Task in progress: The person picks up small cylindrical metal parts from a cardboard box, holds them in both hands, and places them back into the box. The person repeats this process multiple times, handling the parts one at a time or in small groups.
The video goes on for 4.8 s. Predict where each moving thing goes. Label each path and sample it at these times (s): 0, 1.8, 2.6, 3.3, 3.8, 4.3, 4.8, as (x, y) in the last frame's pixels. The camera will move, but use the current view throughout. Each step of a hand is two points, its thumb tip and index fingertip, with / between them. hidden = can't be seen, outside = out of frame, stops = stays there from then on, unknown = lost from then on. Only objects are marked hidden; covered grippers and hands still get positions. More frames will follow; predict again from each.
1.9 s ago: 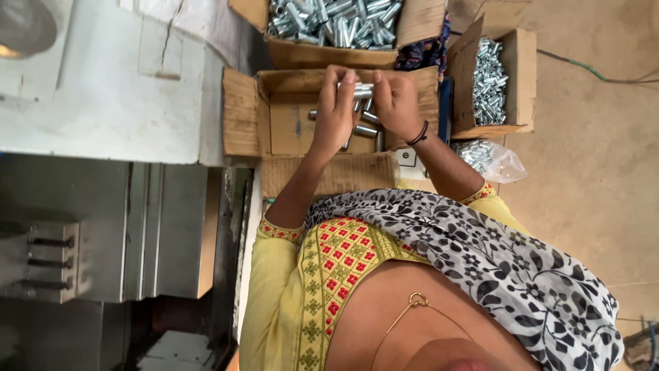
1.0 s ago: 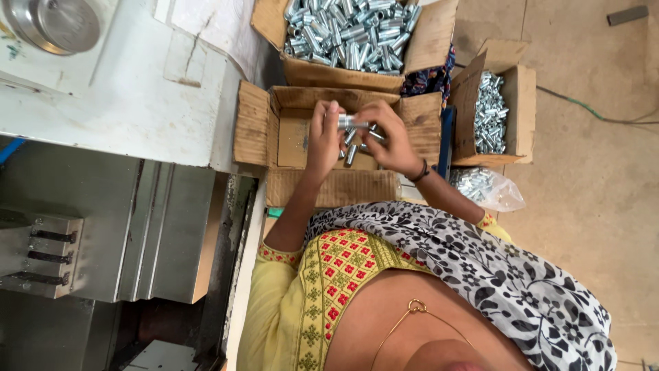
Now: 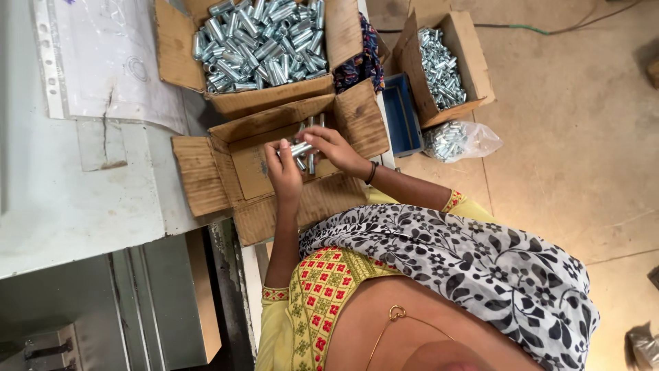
grooved steel fitting: (285, 153) (269, 166) (281, 165) (287, 165) (298, 158) (302, 160) (292, 166)
left hand: (284, 144)/(290, 147) (248, 167)/(275, 155) (302, 166)/(293, 149) (304, 166)/(299, 151) (311, 158)/(310, 147) (311, 157)/(311, 149) (302, 162)/(303, 156)

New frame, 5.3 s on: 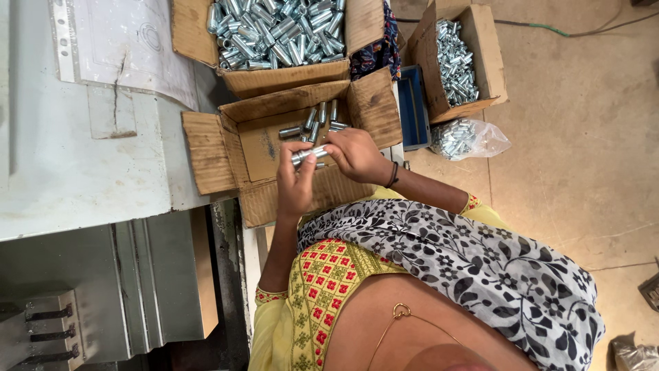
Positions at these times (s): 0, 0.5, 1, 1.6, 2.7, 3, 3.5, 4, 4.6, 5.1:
grooved steel fitting: (300, 158) (293, 156) (288, 151) (296, 161) (293, 126) (285, 121) (286, 128) (279, 136) (269, 146) (295, 169)
shiny metal sleeve: (320, 151) (316, 149) (310, 144) (310, 150) (311, 118) (306, 114) (306, 126) (303, 131) (298, 137) (307, 155)
left hand: (308, 154)/(308, 148) (303, 151)/(303, 148) (300, 139)/(301, 139) (299, 147)/(294, 151) (284, 120)/(291, 116) (273, 111)/(286, 107) (293, 107)/(293, 117) (289, 125)/(278, 133) (271, 127)/(274, 133) (310, 168)/(293, 168)
right hand: (321, 149)/(326, 149) (319, 147)/(327, 148) (317, 133)/(326, 149) (306, 133)/(310, 156) (320, 93)/(322, 129) (317, 83)/(327, 121) (304, 115)/(320, 118) (293, 108)/(301, 135) (304, 119)/(314, 142) (307, 137)/(321, 162)

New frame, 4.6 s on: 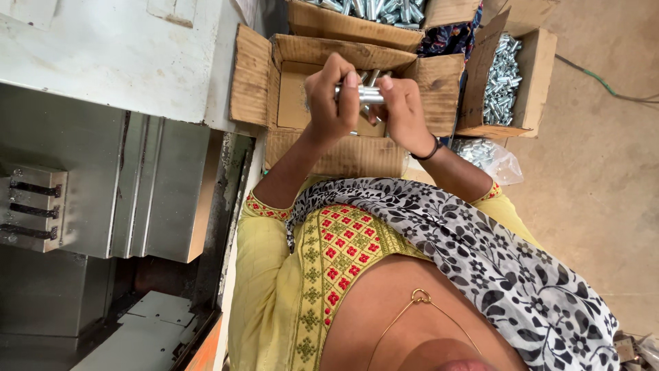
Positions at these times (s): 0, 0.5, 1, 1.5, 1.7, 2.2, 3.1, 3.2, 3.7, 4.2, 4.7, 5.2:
grooved steel fitting: (341, 93) (349, 128) (368, 125) (352, 137) (353, 138) (360, 131) (390, 145) (382, 142) (360, 151) (372, 138) (382, 140) (385, 137)
shiny metal sleeve: (372, 95) (366, 119) (385, 130) (362, 128) (362, 131) (374, 132) (399, 137) (391, 139) (386, 138) (380, 137) (402, 137) (405, 137)
left hand: (351, 73)/(351, 81) (366, 132)/(348, 126) (362, 107)/(366, 114) (367, 129)/(354, 127) (369, 127)/(356, 128) (357, 116)/(359, 124) (404, 141)/(392, 133) (401, 139)/(390, 132) (366, 132)/(370, 143) (379, 147)/(377, 126) (392, 145)/(382, 137) (395, 157)/(386, 156)
right hand: (386, 77)/(381, 107) (371, 100)/(374, 132) (375, 117)/(386, 122) (364, 107)/(360, 129) (365, 111)/(358, 131) (367, 120)/(378, 128) (398, 116)/(390, 135) (394, 121)/(388, 141) (373, 142)/(386, 150) (380, 123)/(374, 140) (399, 128)/(401, 132) (399, 141)/(417, 136)

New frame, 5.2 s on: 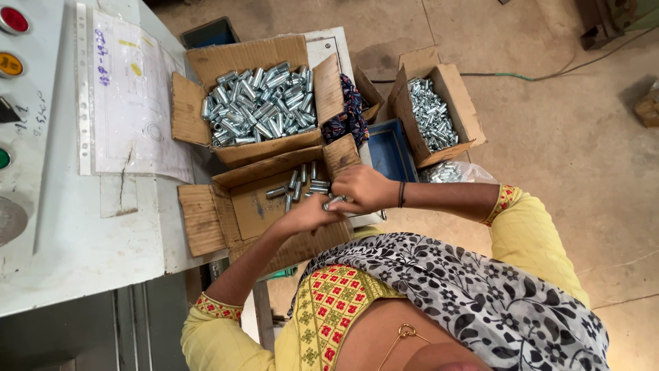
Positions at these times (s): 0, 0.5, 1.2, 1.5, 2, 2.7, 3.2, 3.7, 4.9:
grooved steel fitting: (328, 206) (334, 210) (337, 179) (339, 190) (342, 174) (335, 183) (296, 199) (274, 199) (393, 173)
shiny metal sleeve: (340, 200) (348, 206) (355, 174) (355, 183) (365, 168) (356, 177) (319, 190) (300, 184) (425, 183)
left hand: (343, 218)/(338, 220) (344, 227)/(334, 229) (353, 184)/(341, 175) (350, 181)/(353, 191) (361, 178)/(350, 176) (352, 187)/(341, 182) (308, 189)/(312, 194) (283, 188)/(285, 190) (406, 173)/(405, 172)
right hand: (332, 208)/(347, 196) (347, 216)/(345, 198) (355, 175)/(356, 172) (365, 191)/(364, 186) (366, 172)/(359, 170) (363, 176)/(356, 173) (333, 191)/(324, 189) (306, 187)/(299, 184) (420, 191)/(427, 182)

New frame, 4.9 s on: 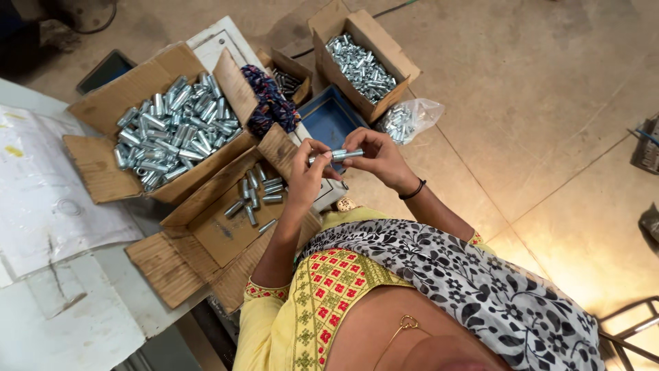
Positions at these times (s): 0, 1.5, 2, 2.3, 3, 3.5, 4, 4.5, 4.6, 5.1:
grooved steel fitting: (317, 159) (367, 151) (378, 150) (379, 152) (385, 156) (387, 164) (388, 164) (383, 163) (379, 162) (321, 175)
shiny metal sleeve: (349, 154) (393, 149) (395, 146) (394, 148) (414, 160) (418, 172) (419, 175) (413, 170) (410, 168) (345, 157)
left hand: (328, 152)/(329, 152) (389, 149)/(377, 141) (394, 149)/(383, 135) (395, 151)/(384, 136) (406, 156)/(399, 144) (406, 167)/(399, 159) (406, 169)/(401, 163) (403, 163)/(399, 161) (399, 161)/(395, 159) (340, 162)/(330, 161)
right hand: (348, 163)/(349, 152) (386, 157)/(385, 141) (391, 154)/(390, 138) (392, 159)/(387, 137) (402, 169)/(402, 153) (406, 180)/(408, 167) (408, 183)/(409, 171) (404, 175)/(405, 166) (400, 173)/(401, 164) (345, 165)/(338, 159)

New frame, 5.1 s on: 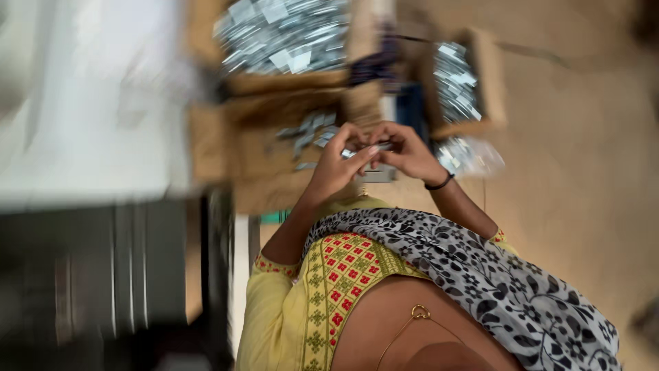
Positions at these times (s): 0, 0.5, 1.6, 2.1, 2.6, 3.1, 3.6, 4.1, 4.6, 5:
grooved steel fitting: (350, 154) (286, 193) (255, 270) (254, 261) (259, 249) (263, 241) (262, 240) (254, 239) (210, 264) (216, 274)
shiny metal sleeve: (380, 147) (306, 169) (257, 236) (258, 229) (261, 223) (267, 218) (271, 220) (264, 216) (223, 233) (223, 243)
left hand: (373, 150)/(364, 145) (298, 176)/(293, 176) (249, 251)/(252, 254) (257, 247)/(250, 248) (260, 238)/(253, 232) (265, 230)/(256, 229) (266, 229)/(255, 228) (258, 231)/(247, 224) (213, 256)/(199, 248) (231, 261)/(208, 263)
right hand: (375, 155)/(372, 146) (306, 179)/(301, 174) (266, 248)/(252, 244) (266, 240)/(252, 237) (267, 231)/(256, 226) (273, 227)/(262, 222) (278, 231)/(265, 224) (262, 216)/(256, 214) (233, 238)/(218, 232) (233, 247)/(216, 241)

